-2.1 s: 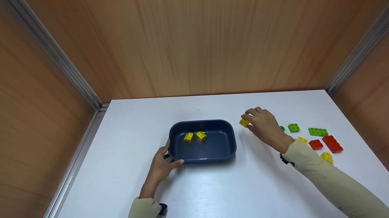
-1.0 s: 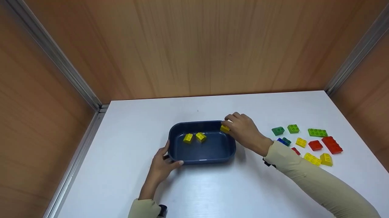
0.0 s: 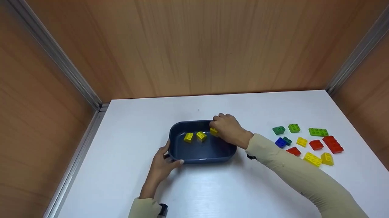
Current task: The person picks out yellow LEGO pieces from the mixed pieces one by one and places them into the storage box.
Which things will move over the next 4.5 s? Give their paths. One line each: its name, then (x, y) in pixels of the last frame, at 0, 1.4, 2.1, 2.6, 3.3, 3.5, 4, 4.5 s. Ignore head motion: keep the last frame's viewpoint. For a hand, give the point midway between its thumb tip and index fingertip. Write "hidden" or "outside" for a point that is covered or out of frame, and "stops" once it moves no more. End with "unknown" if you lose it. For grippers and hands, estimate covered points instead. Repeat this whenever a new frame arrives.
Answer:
right hand: (210, 130) (206, 132) (208, 133) (212, 129) (233, 127) (241, 127) (255, 128) (267, 131)

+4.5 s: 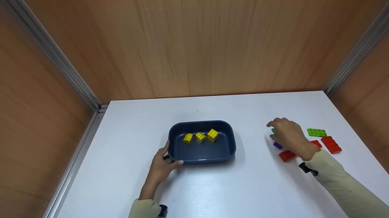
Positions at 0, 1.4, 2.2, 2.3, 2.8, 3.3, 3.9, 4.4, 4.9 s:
low yellow square LEGO brick: (300, 142) (300, 142) (299, 142) (298, 142) (299, 142) (298, 140) (291, 136) (283, 134) (275, 131)
right hand: (266, 132) (292, 141) (296, 144) (296, 144) (296, 144) (296, 141) (290, 139) (285, 138) (274, 132)

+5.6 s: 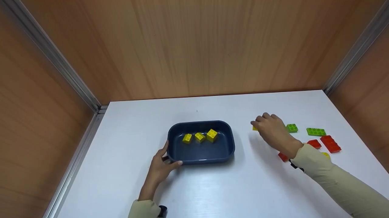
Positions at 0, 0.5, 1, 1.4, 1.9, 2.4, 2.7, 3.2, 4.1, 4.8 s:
low yellow square LEGO brick: (255, 128) (241, 127) (227, 127) (218, 129) (204, 134) (194, 137) (189, 141) (187, 149) hidden (189, 155)
right hand: (253, 128) (239, 126) (225, 126) (215, 127) (202, 132) (192, 136) (187, 140) (182, 148) (180, 154) (185, 150)

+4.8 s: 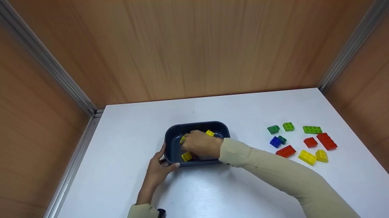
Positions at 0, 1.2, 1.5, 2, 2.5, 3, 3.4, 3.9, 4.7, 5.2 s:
right hand: (183, 152) (218, 138) (227, 138) (244, 139) (263, 141) (276, 145) (282, 148) (291, 153) (298, 158) (299, 158)

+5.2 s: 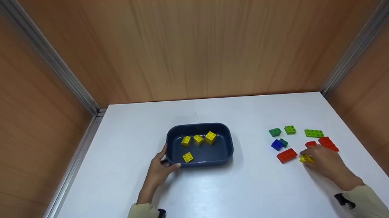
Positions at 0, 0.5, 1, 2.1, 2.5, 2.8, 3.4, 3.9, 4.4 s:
yellow rectangular LEGO brick: (307, 159) (306, 156) (300, 151) (270, 140) (261, 139) (255, 139) (240, 139) (227, 141) (214, 144)
right hand: (300, 162) (299, 157) (295, 152) (265, 141) (257, 139) (250, 139) (235, 139) (221, 141) (210, 143)

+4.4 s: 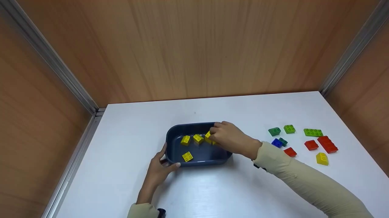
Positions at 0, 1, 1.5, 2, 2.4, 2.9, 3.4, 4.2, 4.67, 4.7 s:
yellow rectangular LEGO brick: (214, 143) (201, 149) hidden hidden hidden (204, 152) stops
right hand: (209, 142) (196, 146) (194, 150) (193, 153) (194, 154) (199, 148) (221, 143) (261, 144) (284, 145) (286, 145)

